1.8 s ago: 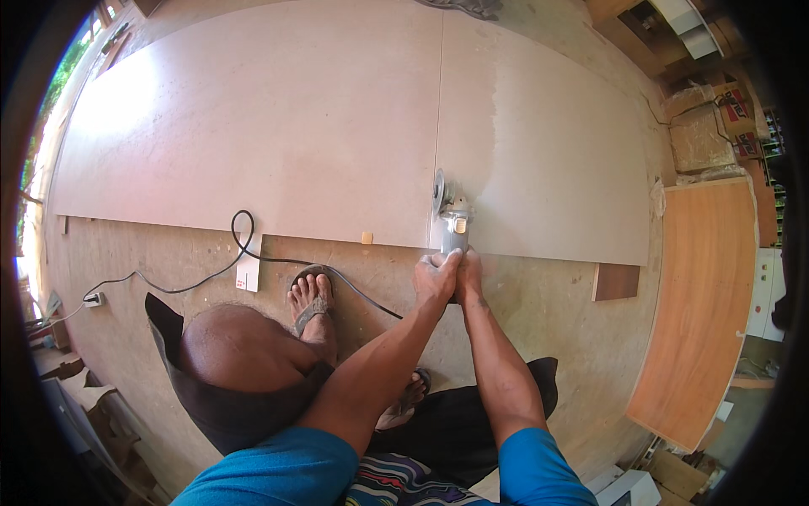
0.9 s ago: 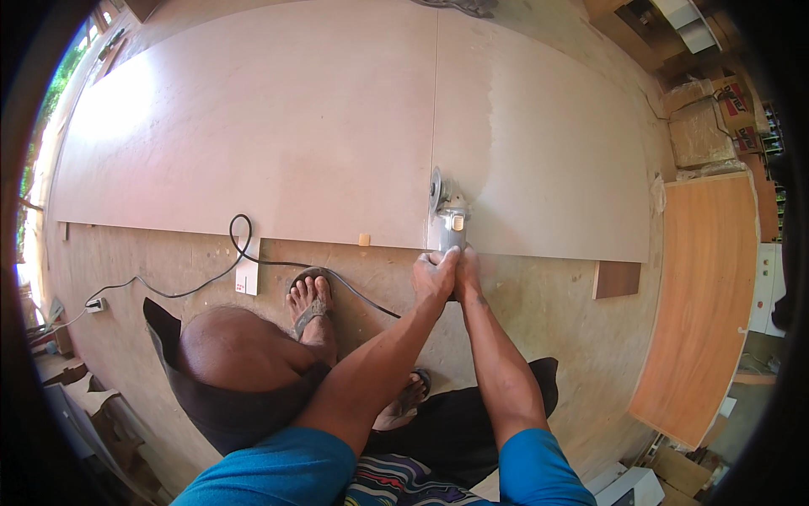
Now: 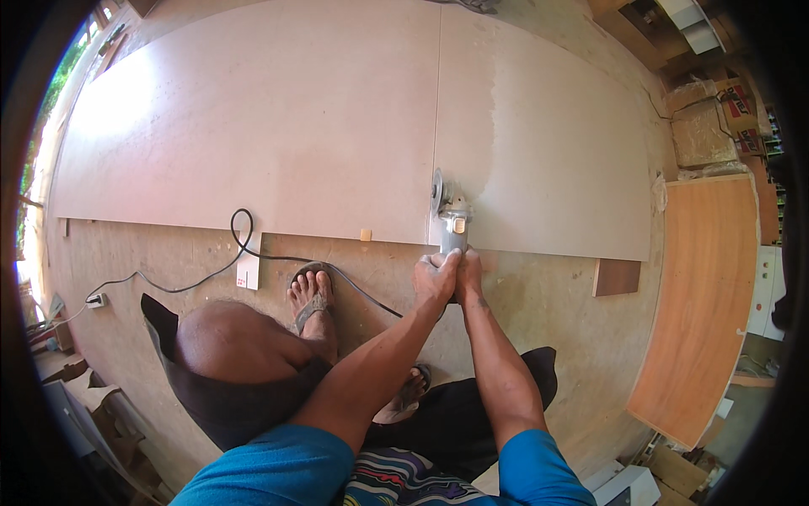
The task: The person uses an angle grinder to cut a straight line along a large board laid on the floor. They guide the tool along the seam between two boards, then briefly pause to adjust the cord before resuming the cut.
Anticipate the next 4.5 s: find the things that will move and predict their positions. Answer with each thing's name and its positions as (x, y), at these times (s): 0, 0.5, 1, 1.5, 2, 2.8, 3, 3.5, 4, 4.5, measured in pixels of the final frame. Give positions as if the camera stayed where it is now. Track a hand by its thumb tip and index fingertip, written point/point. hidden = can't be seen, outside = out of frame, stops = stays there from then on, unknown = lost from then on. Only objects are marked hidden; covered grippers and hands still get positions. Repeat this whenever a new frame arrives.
corded angle grinder: (454, 225) (452, 231) (452, 236) (453, 230) (453, 235) (452, 241) (452, 238) (452, 245) stops
left hand: (455, 252)/(439, 265) (457, 257)/(439, 270) (455, 263)/(439, 275) (457, 256)/(438, 269) (457, 262)/(439, 276) (457, 268)/(439, 281) (456, 266)/(438, 279) (457, 272)/(437, 283) stops
right hand: (439, 253)/(452, 255) (437, 259)/(450, 259) (437, 264)/(451, 265) (437, 258)/(450, 259) (436, 263)/(450, 264) (436, 271)/(451, 269) (438, 267)/(451, 266) (438, 274)/(451, 272) stops

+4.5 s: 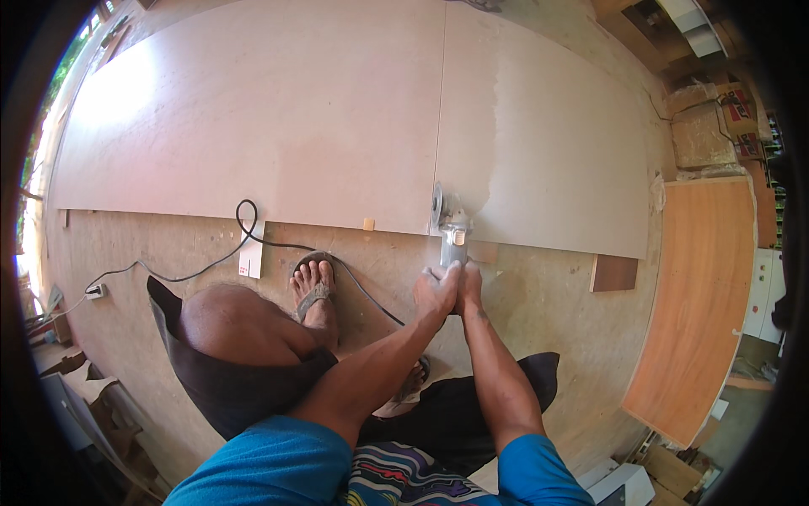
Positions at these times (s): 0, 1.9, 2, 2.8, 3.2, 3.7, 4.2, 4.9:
corded angle grinder: (453, 237) (453, 248) (454, 249) (453, 255) stops
left hand: (456, 263)/(436, 276) (457, 275)/(436, 286) (457, 276)/(437, 286) (456, 282)/(437, 293) stops
right hand: (438, 266)/(450, 265) (435, 278)/(450, 277) (435, 278)/(450, 277) (435, 285)/(451, 281) (438, 286)/(452, 283) (439, 285)/(451, 285) stops

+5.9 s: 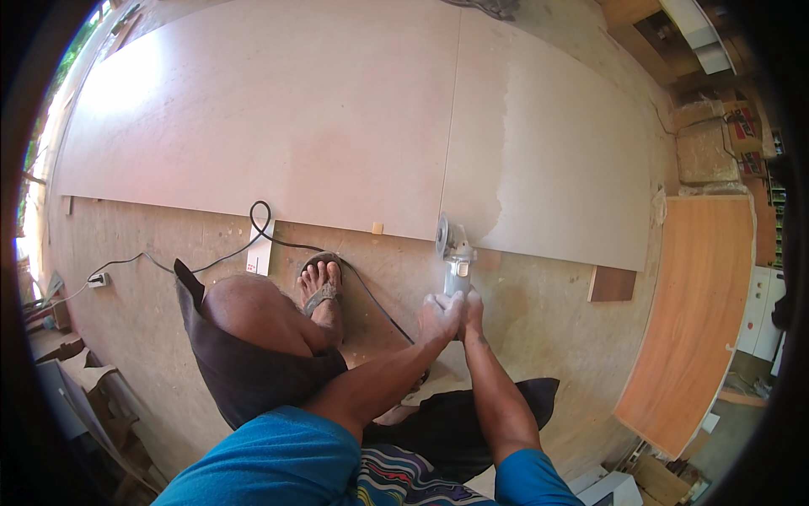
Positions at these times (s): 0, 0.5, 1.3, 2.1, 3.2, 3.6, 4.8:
corded angle grinder: (458, 267) (457, 266) (457, 265) (458, 252) (459, 248) (460, 257) (527, 228)
left hand: (461, 293)/(439, 304) (460, 292)/(439, 304) (459, 291)/(439, 301) (462, 278)/(440, 289) (462, 272)/(441, 286) (465, 282)/(442, 291) (538, 243)/(506, 252)
right hand: (445, 292)/(454, 292) (446, 290)/(454, 291) (440, 292)/(454, 290) (442, 280)/(455, 279) (446, 272)/(454, 273) (444, 282)/(455, 281) (503, 248)/(498, 247)

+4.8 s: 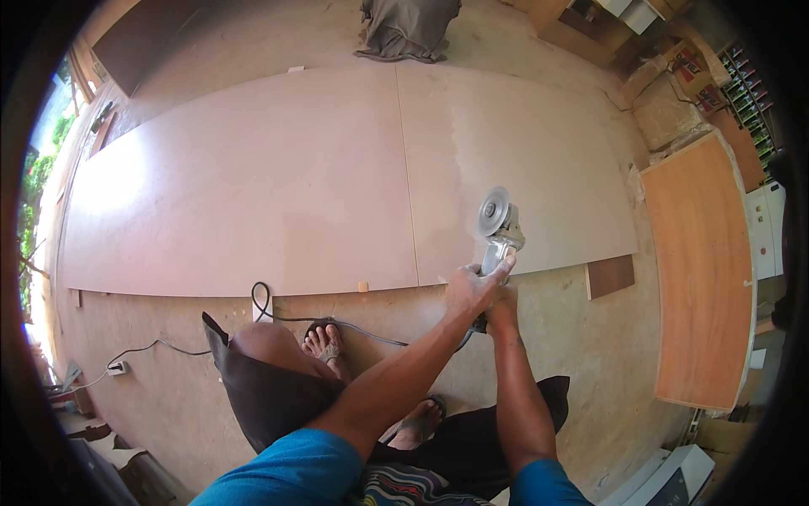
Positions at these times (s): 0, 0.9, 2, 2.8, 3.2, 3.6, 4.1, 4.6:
corded angle grinder: (498, 250) (512, 257) (518, 280) (525, 279) (525, 274) (520, 269) (517, 261) (520, 262)
left hand: (508, 260)/(486, 278) (503, 337)/(461, 320) (304, 275)/(320, 290) (297, 267)/(315, 285) unknown
right hand: (481, 275)/(478, 276) (487, 265)/(488, 269) (493, 288)/(495, 291) (500, 284)/(501, 288) (498, 282)/(499, 286) (493, 278)/(495, 281) (489, 270)/(488, 275) (492, 270)/(493, 274)

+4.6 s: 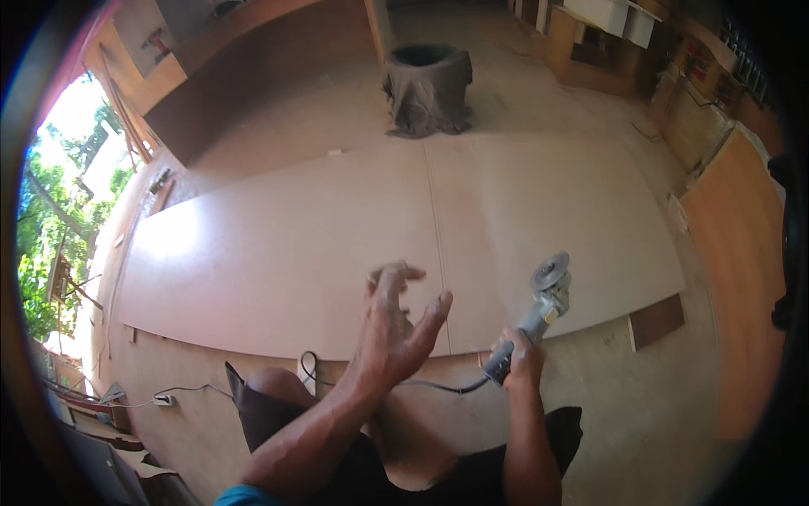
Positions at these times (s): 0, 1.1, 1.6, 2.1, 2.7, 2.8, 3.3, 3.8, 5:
corded angle grinder: (537, 318) (552, 320) (547, 296) (567, 367) (562, 377) (559, 372) (560, 358) (546, 346) (508, 262)
left hand: (437, 294)/(411, 268) (297, 199)/(293, 179) (268, 62)/(295, 49) (339, 348)/(342, 321) (339, 320)/(359, 329) (339, 320)/(360, 328) (354, 330)/(368, 347) (413, 234)/(384, 200) (512, 259)/(507, 272)
right hand: (508, 328)/(512, 332) (525, 320)/(527, 324) (517, 294)/(519, 301) (533, 360)/(533, 360) (532, 369)/(532, 373) (527, 367)/(527, 371) (526, 360)/(527, 365) (521, 356)/(523, 357) (488, 284)/(501, 279)

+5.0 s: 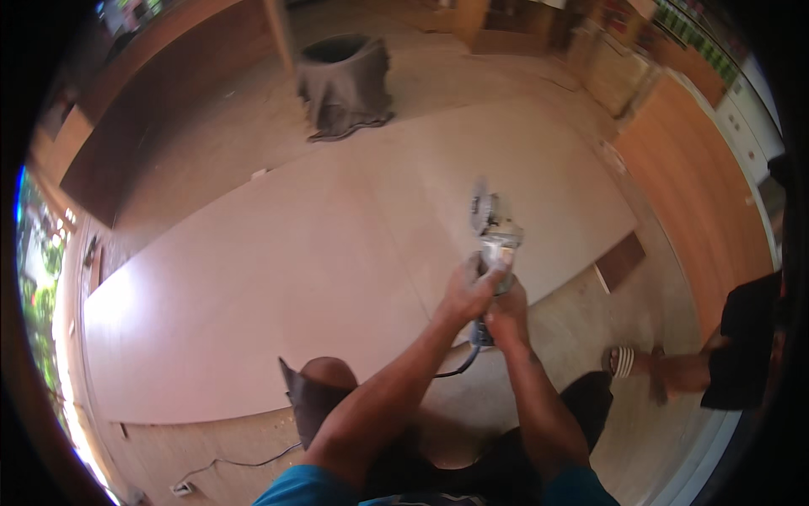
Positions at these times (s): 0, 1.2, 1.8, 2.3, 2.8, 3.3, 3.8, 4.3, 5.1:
corded angle grinder: (496, 257) (433, 233) (490, 253) (525, 261) (516, 255) (513, 251) (510, 250) (501, 248) (498, 248)
large pale board: (322, 259) (322, 259) (322, 259) (324, 271) (322, 277) (321, 278) (322, 275) stops
left hand: (505, 255)/(495, 266) (429, 223)/(432, 238) (389, 303)/(380, 286) (351, 374)/(366, 397) (341, 380)/(362, 389) (342, 377)/(362, 390) (342, 374)/(362, 385) stops
right hand: (482, 284)/(490, 274) (422, 256)/(441, 254) (469, 275)/(477, 278) (502, 281)/(511, 283) (496, 277)/(504, 278) (493, 273)/(499, 274) (487, 274)/(497, 273) (480, 274)/(490, 272) (481, 274)/(488, 275)

